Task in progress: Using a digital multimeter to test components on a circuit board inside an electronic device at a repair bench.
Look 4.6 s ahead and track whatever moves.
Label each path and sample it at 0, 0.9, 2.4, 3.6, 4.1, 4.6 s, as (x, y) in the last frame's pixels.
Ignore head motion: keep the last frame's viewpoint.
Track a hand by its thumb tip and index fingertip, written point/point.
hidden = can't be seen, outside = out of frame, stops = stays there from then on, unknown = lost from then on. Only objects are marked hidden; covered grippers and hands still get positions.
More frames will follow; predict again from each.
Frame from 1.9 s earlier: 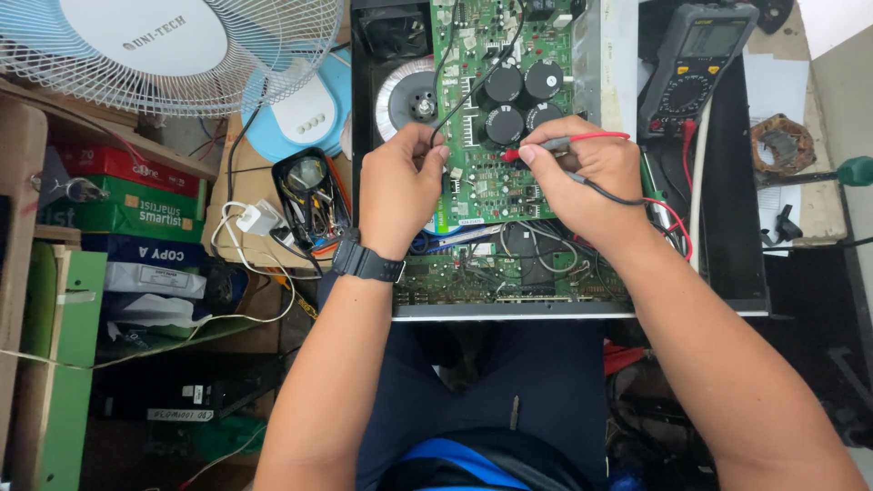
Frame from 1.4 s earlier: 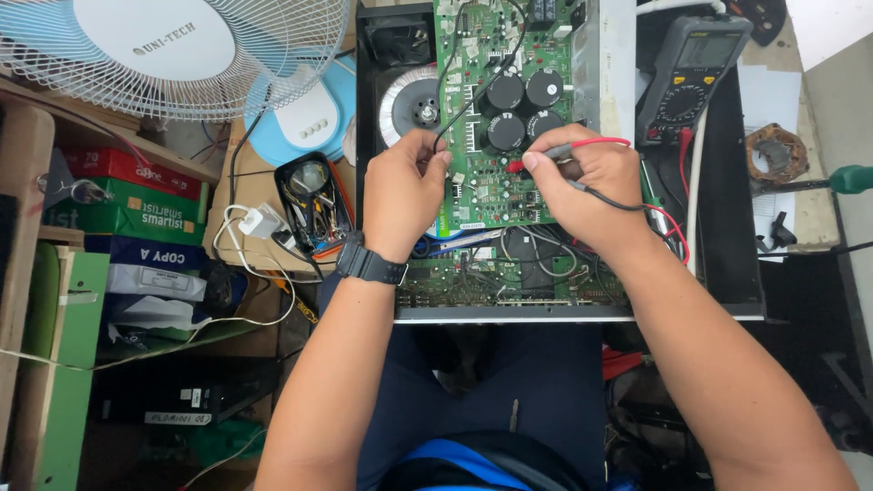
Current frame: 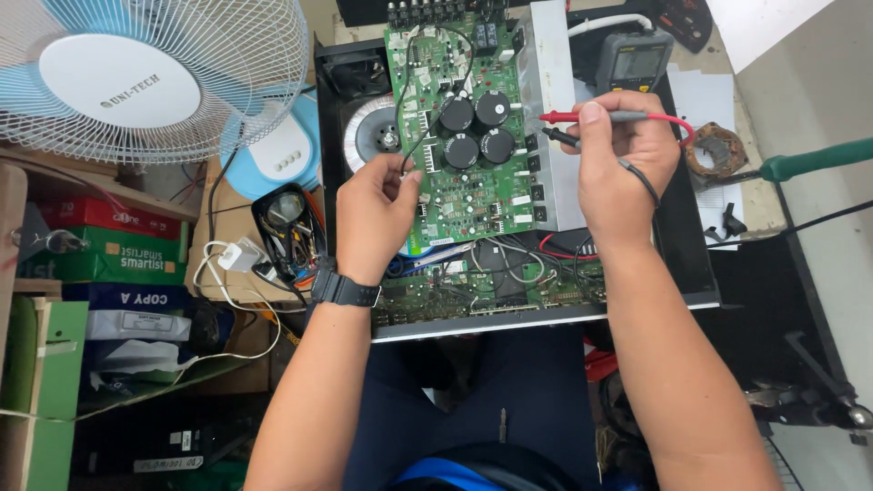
red multimeter probe: (589, 117) (593, 110) (558, 57) (560, 70) (554, 73) (527, 40)
black multimeter probe: (584, 146) (585, 140) (564, 88) (568, 96) (564, 96) (549, 100)
left hand: (416, 176)/(412, 169) (431, 179)/(424, 168) (419, 187)/(425, 141) (419, 188)/(426, 142) (468, 134)/(464, 95) (520, 91)/(526, 17)
right hand: (593, 106)/(594, 110) (591, 102)/(591, 106) (552, 55)/(545, 52) (552, 65)/(547, 76) (553, 61)/(548, 71) (528, 90)/(540, 42)

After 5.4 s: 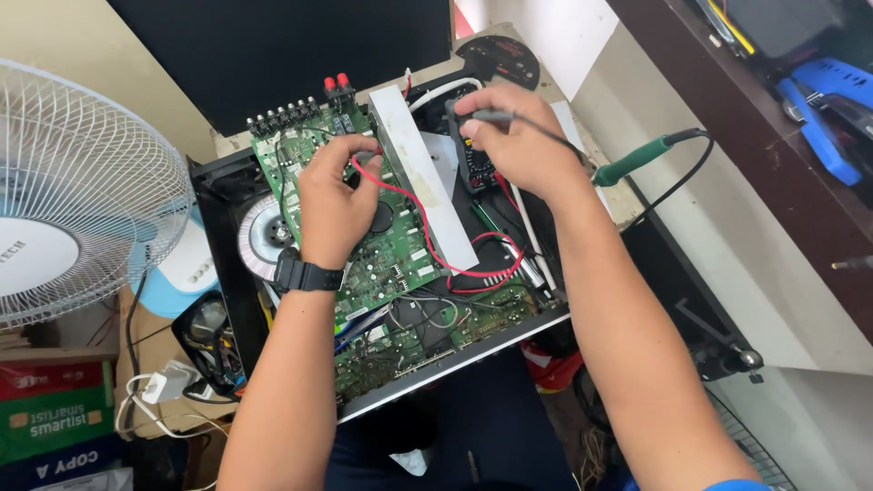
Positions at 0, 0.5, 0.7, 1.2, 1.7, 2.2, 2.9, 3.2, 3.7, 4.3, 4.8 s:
red multimeter probe: (363, 155) (355, 155) (354, 154) (359, 156) (346, 159) (346, 148) (348, 163) (351, 162) stops
black multimeter probe: (491, 116) (511, 132) (498, 141) (487, 146) (444, 131) (386, 111) (380, 135) (379, 136) (371, 145) (384, 144) (382, 146)
left hand: (372, 159)/(377, 149) (366, 157)/(366, 146) (366, 157)/(367, 147) (367, 160)/(369, 150) (355, 156)/(358, 144) (353, 157)/(360, 144) (360, 165)/(363, 154) stops
right hand: (472, 128)/(459, 115) (496, 130)/(484, 144) (481, 155)/(488, 159) (482, 156)/(489, 149) (501, 96)/(477, 100) (380, 129)/(376, 104) (378, 152)/(373, 135) (380, 151)/(376, 137) (376, 158)/(370, 145) (384, 156)/(377, 142) (383, 159)/(380, 146)

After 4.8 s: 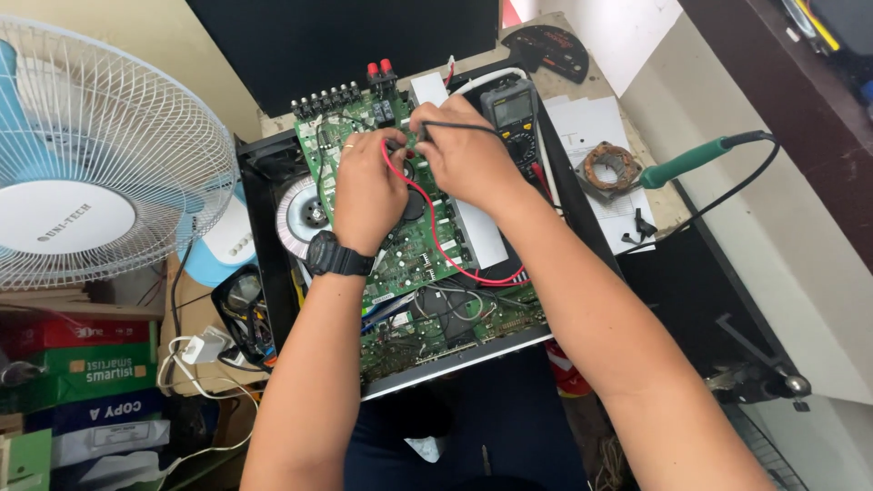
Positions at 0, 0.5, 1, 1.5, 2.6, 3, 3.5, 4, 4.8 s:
red multimeter probe: (393, 145) (393, 146) (393, 145) (394, 146) (397, 146) (397, 147) (394, 153) (411, 163) (414, 159)
black multimeter probe: (421, 132) (424, 132) (425, 131) (425, 134) (428, 135) (427, 135) (434, 126) (437, 143) (440, 145)
left hand: (399, 151)/(404, 144) (400, 151)/(403, 144) (400, 150)/(404, 144) (401, 152)/(405, 143) (402, 153)/(406, 145) (401, 152)/(405, 145) (400, 159)/(406, 153) (414, 169)/(421, 166) (418, 167)/(422, 164)
right hand: (421, 146)/(419, 132) (424, 141)/(419, 134) (424, 141)/(421, 135) (421, 142)/(420, 136) (422, 145)/(415, 136) (426, 144)/(416, 138) (432, 137)/(427, 131) (436, 151)/(428, 145) (433, 151)/(428, 151)

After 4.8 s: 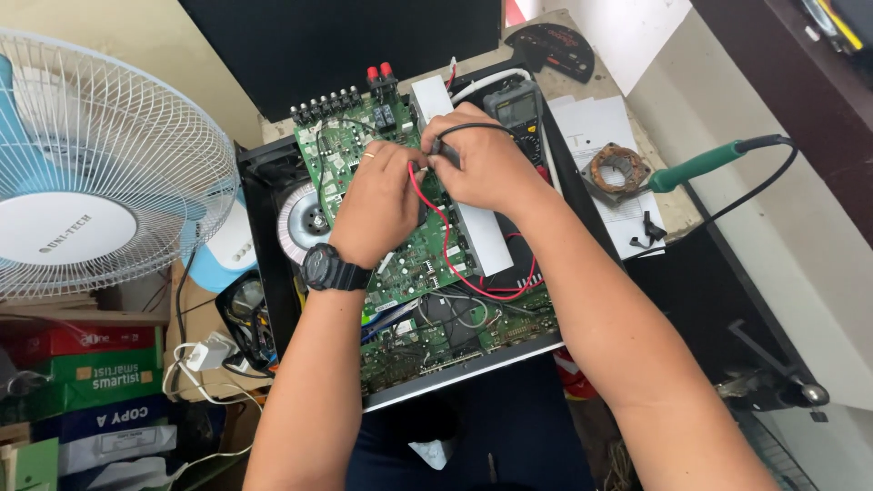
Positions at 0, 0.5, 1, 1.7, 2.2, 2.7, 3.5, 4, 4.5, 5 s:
black multimeter probe: (441, 150) (438, 148) (438, 148) (435, 151) (430, 154) (429, 156) (443, 192) (454, 210) stops
right hand: (434, 157)/(429, 157) (432, 159)/(426, 153) (432, 160)/(426, 156) (426, 163)/(425, 154) (431, 165)/(424, 154) (430, 166)/(425, 157) (444, 192)/(443, 197) (446, 202)/(440, 207) stops

